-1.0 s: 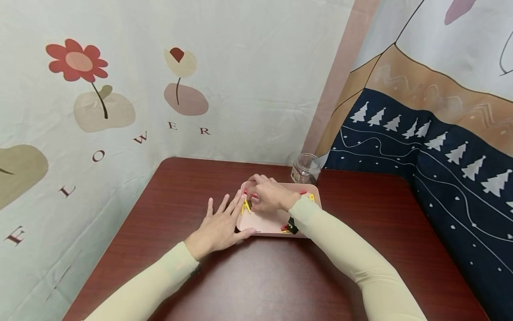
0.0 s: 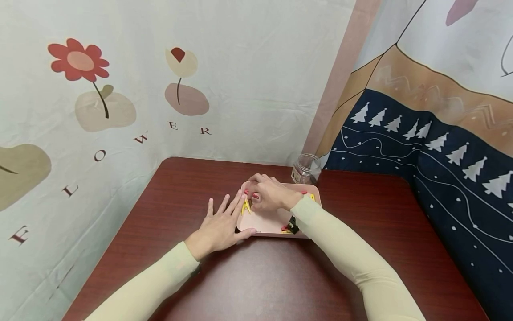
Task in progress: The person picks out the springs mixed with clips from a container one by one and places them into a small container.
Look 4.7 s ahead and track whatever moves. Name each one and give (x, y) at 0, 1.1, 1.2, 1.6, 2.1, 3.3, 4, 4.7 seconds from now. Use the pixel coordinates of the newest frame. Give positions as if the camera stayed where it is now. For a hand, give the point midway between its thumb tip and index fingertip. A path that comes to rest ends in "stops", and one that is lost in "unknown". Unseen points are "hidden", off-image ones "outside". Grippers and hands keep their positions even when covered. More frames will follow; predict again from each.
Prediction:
small dark metal spring: (250, 202) (256, 192) (257, 191) (264, 185) (276, 176) (300, 164) hidden hidden
right hand: (243, 205) (249, 195) (250, 194) (258, 187) (269, 180) (292, 165) (304, 163) (305, 163)

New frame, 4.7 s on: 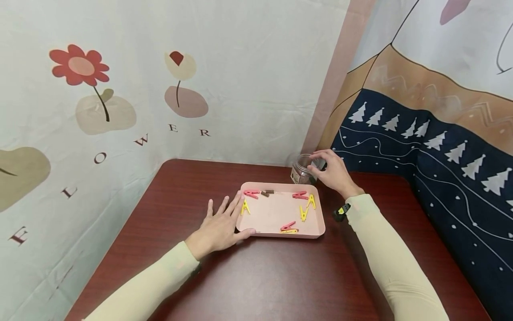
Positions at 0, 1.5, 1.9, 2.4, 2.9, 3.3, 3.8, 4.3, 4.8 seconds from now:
right hand: (304, 163) (302, 164) (299, 165) (295, 168) (289, 171) (282, 174) (275, 178) (273, 181) (270, 184)

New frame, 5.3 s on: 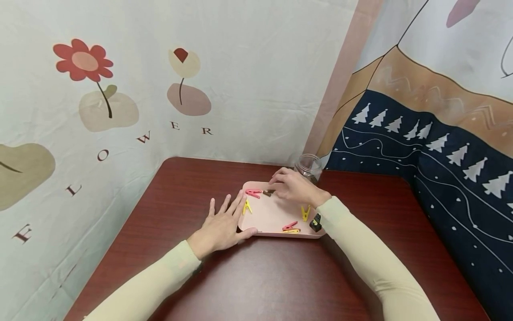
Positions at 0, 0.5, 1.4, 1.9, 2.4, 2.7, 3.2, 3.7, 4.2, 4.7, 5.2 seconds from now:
small dark metal spring: (267, 193) (267, 193) (266, 193) (266, 192) (266, 193) (267, 192) (269, 189) (274, 186) (279, 181) (284, 174) (291, 168)
right hand: (266, 191) (261, 195) (257, 195) (258, 195) (257, 196) (258, 194) (262, 193) (266, 189) (272, 184) (277, 177) (283, 171)

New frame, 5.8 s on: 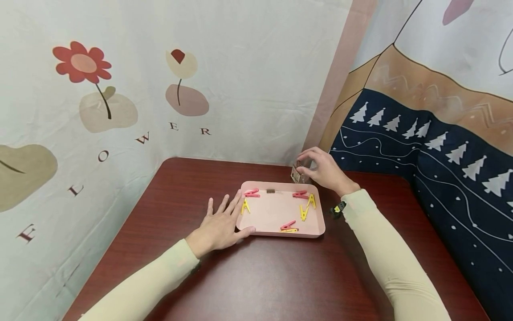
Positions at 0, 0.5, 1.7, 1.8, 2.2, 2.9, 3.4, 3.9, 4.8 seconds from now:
right hand: (292, 165) (298, 163) (300, 163) (300, 164) (298, 166) (290, 173) (281, 177) (272, 183) (263, 193)

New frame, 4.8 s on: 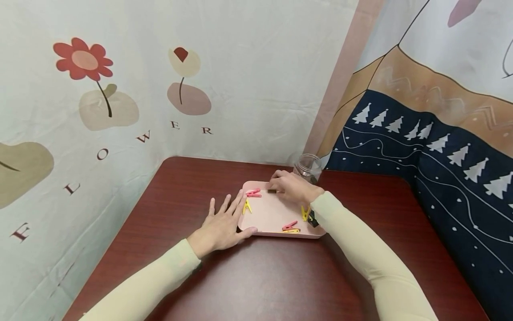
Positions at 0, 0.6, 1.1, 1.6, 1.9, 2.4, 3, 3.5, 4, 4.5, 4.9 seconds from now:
small dark metal spring: (272, 190) (271, 190) (271, 191) (271, 191) (270, 190) (273, 185) (277, 177) (288, 169) (297, 163) (303, 160) (306, 160)
right hand: (265, 193) (263, 193) (263, 194) (263, 194) (263, 193) (266, 186) (270, 180) (280, 170) (291, 165) (298, 162) (301, 162)

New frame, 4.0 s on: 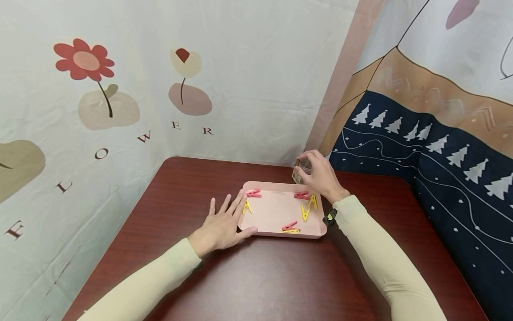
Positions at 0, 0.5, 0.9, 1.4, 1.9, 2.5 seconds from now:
right hand: (291, 165) (298, 163) (300, 163) stops

